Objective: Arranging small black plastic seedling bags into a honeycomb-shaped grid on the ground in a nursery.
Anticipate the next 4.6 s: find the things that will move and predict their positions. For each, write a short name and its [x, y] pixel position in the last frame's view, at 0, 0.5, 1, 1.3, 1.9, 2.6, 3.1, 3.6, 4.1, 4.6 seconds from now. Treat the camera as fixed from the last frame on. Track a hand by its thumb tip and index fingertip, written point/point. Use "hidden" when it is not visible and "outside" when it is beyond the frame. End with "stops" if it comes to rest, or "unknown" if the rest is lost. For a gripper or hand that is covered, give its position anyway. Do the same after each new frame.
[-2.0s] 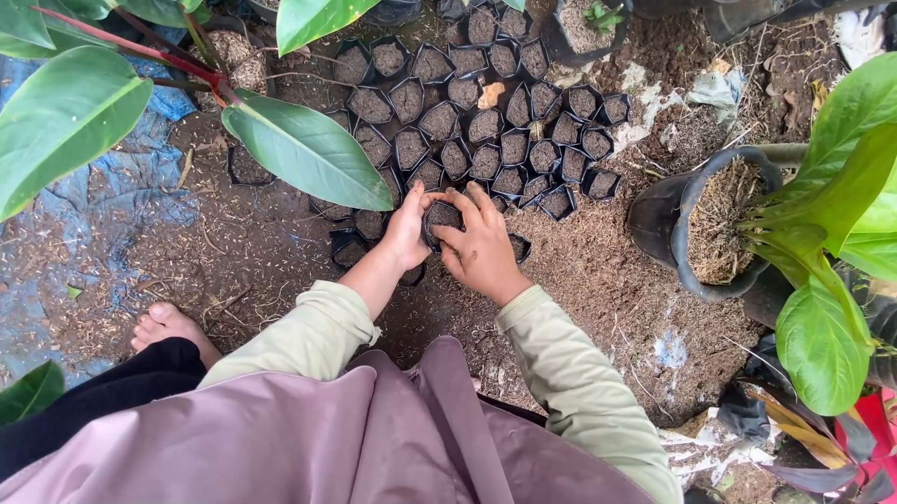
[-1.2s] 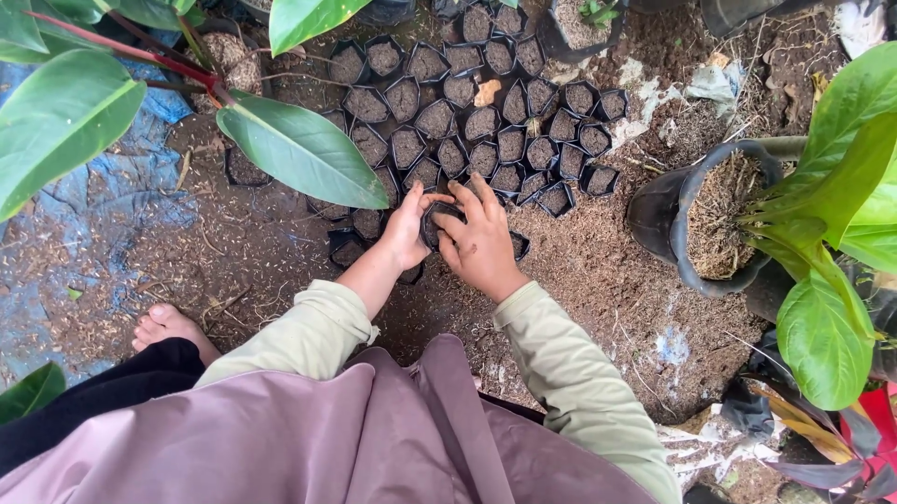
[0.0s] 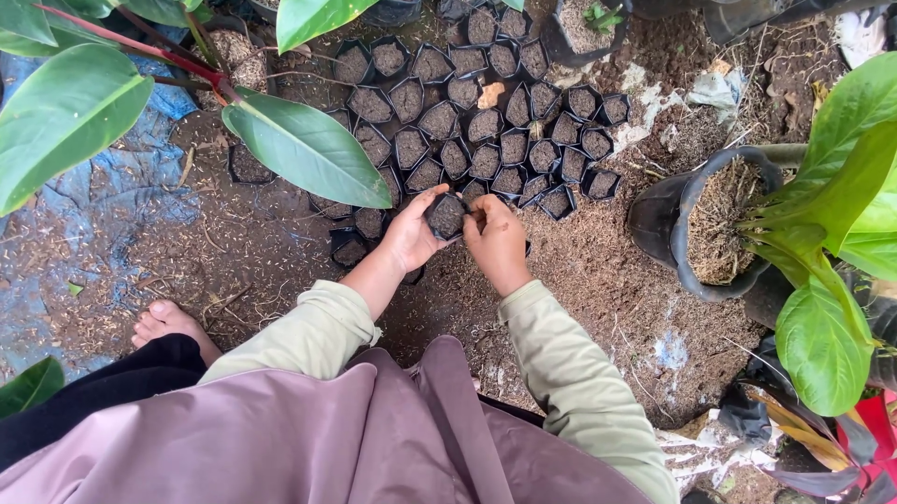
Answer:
small black soil-filled seedling bag: [446, 216] [451, 237] [462, 248] [469, 255] [453, 233] [453, 231] [459, 235] hidden hidden hidden
small black soil-filled seedling bag: [474, 192] [474, 192] [474, 192] [474, 192] [474, 192] [474, 192] [474, 192] [424, 199] [434, 228] [437, 231]
left hand: [435, 192]/[447, 186] [446, 203]/[455, 211] [445, 221]/[450, 230] [459, 243]/[453, 242] [456, 238]/[445, 218] [459, 251]/[451, 222] [452, 252]/[438, 231] [412, 180]/[444, 195] [433, 195]/[449, 198] [430, 202]/[448, 204]
right hand: [465, 219]/[470, 212] [466, 219]/[469, 214] [475, 248]/[474, 241] [485, 253]/[483, 246] [469, 240]/[465, 228] [469, 219]/[465, 211] [487, 207]/[479, 206] [451, 232]/[446, 229] [456, 232]/[464, 229] [444, 231]/[456, 224]

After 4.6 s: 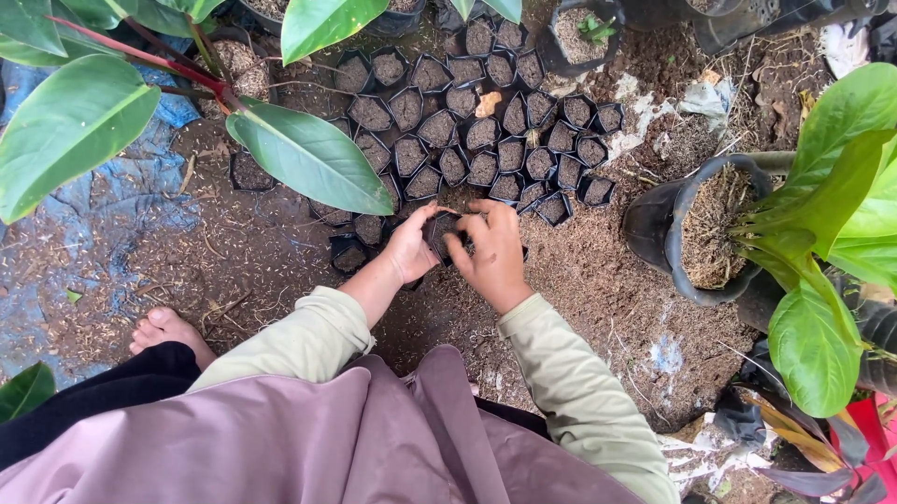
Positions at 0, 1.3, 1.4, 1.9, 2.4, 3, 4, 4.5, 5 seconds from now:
left hand: [433, 206]/[450, 209] [429, 194]/[447, 198] [432, 197]/[443, 196] [444, 189]/[451, 199] [441, 194]/[453, 195] [433, 192]/[451, 196] [425, 200]/[439, 190] [427, 189]/[445, 201] [431, 194]/[448, 207]
right hand: [449, 235]/[461, 228] [425, 261]/[437, 229] [435, 253]/[439, 230] [449, 247]/[441, 239] [431, 252]/[449, 220] [436, 252]/[450, 222] [457, 243]/[446, 235] [452, 257]/[436, 237] [422, 272]/[427, 234]

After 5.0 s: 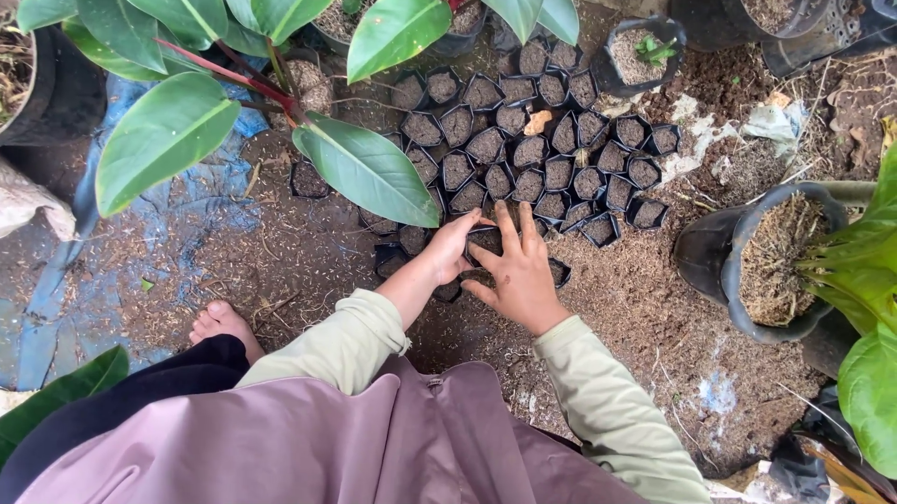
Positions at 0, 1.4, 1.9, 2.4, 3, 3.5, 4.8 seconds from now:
small black soil-filled seedling bag: [484, 246] [487, 252] [498, 244] [582, 231] [572, 245] hidden [576, 246]
small black soil-filled seedling bag: [468, 197] [468, 197] [468, 197] [468, 197] [468, 197] [468, 197] [495, 238]
left hand: [476, 208]/[492, 222] [474, 212]/[490, 227] [478, 221]/[487, 213] [500, 230]/[510, 229] [511, 252]/[521, 255] [513, 252]/[519, 252] [471, 200]/[502, 218]
right hand: [463, 285]/[471, 248] [501, 249]/[509, 235] [513, 243]/[503, 237] [599, 233]/[595, 232] [585, 248]/[584, 247] [553, 238]/[562, 236] [496, 262]/[494, 259]

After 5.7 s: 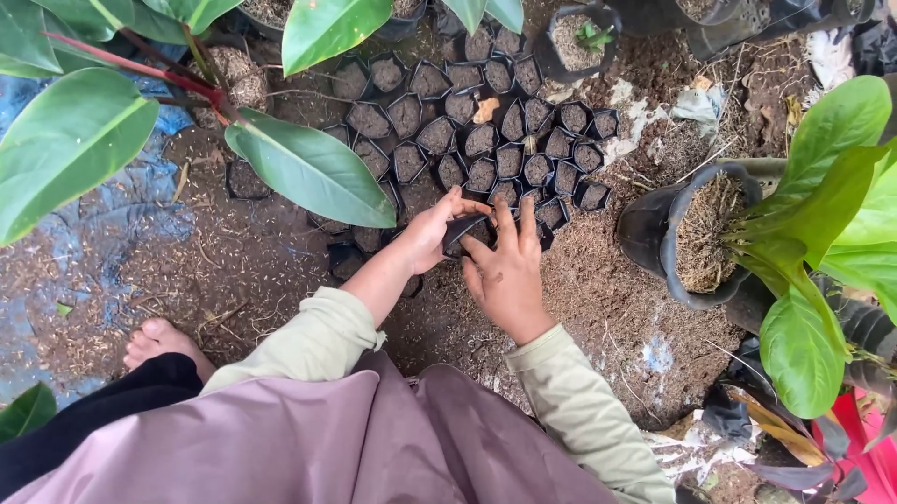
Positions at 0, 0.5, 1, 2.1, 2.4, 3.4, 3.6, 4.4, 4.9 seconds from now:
small black soil-filled seedling bag: [465, 235] [456, 258] [464, 257] [464, 247] [460, 254] [461, 248] [458, 234] [450, 230] [455, 239]
left hand: [453, 186]/[487, 208] [467, 200]/[483, 234] [474, 212]/[487, 229] [455, 203]/[469, 225] [461, 212]/[476, 230] [459, 213]/[479, 223] [448, 203]/[468, 209] [432, 197]/[454, 206] [433, 204]/[455, 213]
right hand: [466, 258]/[465, 241] [472, 256]/[470, 241] [478, 249]/[480, 243] [478, 262]/[466, 251] [475, 251]/[486, 234] [481, 240]/[490, 233] [466, 251]/[468, 239] [455, 253]/[464, 228] [440, 264]/[452, 237]

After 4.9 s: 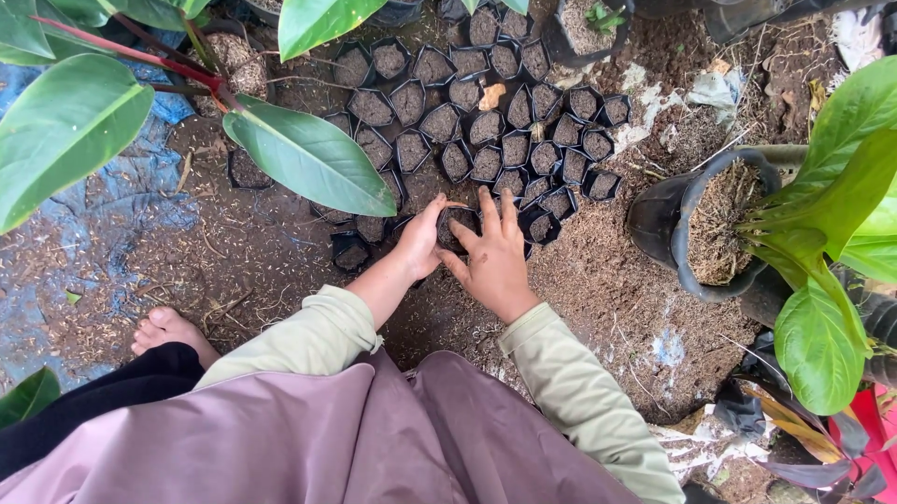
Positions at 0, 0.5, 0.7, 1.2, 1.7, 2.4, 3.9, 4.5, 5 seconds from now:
small black soil-filled seedling bag: [457, 228] [450, 221] [451, 222] [450, 217] [451, 243] [435, 197] hidden hidden hidden
small black soil-filled seedling bag: [440, 122] [440, 122] [440, 122] [440, 122] [440, 122] [440, 122] [442, 119] [418, 160] [418, 221]
left hand: [434, 193]/[457, 203] [432, 192]/[453, 198] [434, 190]/[454, 196] [431, 193]/[449, 194] [434, 232]/[444, 224] [424, 182]/[419, 180] [413, 204]/[418, 196] [393, 167]/[428, 176] [422, 181]/[446, 186]
right hand: [440, 254]/[453, 226] [454, 246]/[462, 228] [454, 245]/[465, 222] [470, 228]/[479, 222] [467, 244]/[467, 240] [456, 193]/[452, 185] [445, 141]/[445, 142] [442, 184]/[440, 181] [422, 243]/[426, 217]

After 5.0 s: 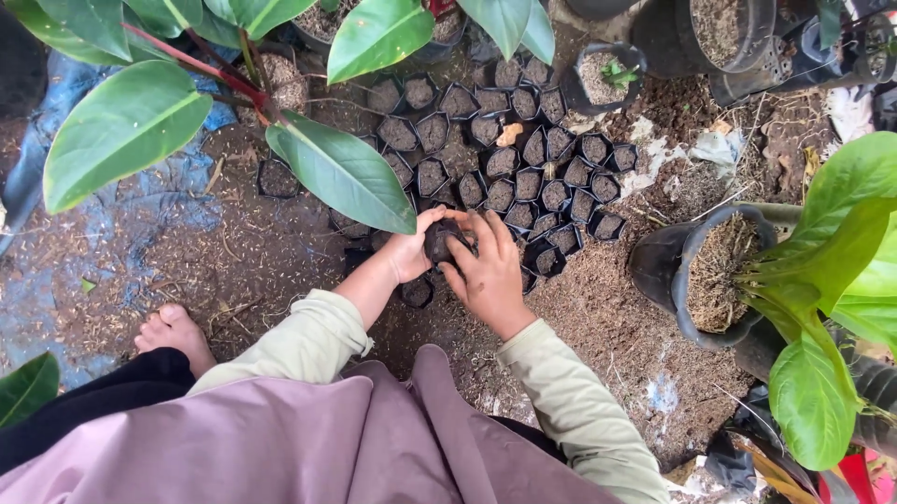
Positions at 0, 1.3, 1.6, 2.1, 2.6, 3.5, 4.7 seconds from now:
small black soil-filled seedling bag: [443, 241] [443, 246] [446, 247] [449, 245] [470, 249] [464, 257] [460, 261]
left hand: [445, 205]/[467, 211] [434, 210]/[460, 216] [429, 207]/[456, 215] [430, 204]/[458, 211] [462, 217]/[480, 210] [459, 219]/[468, 230] [457, 227]/[465, 240]
right hand: [443, 262]/[449, 238] [436, 269]/[456, 234] [428, 276]/[445, 241] [431, 275]/[439, 250] [483, 250]/[490, 246] [474, 248]/[475, 246] [475, 252]/[480, 249]

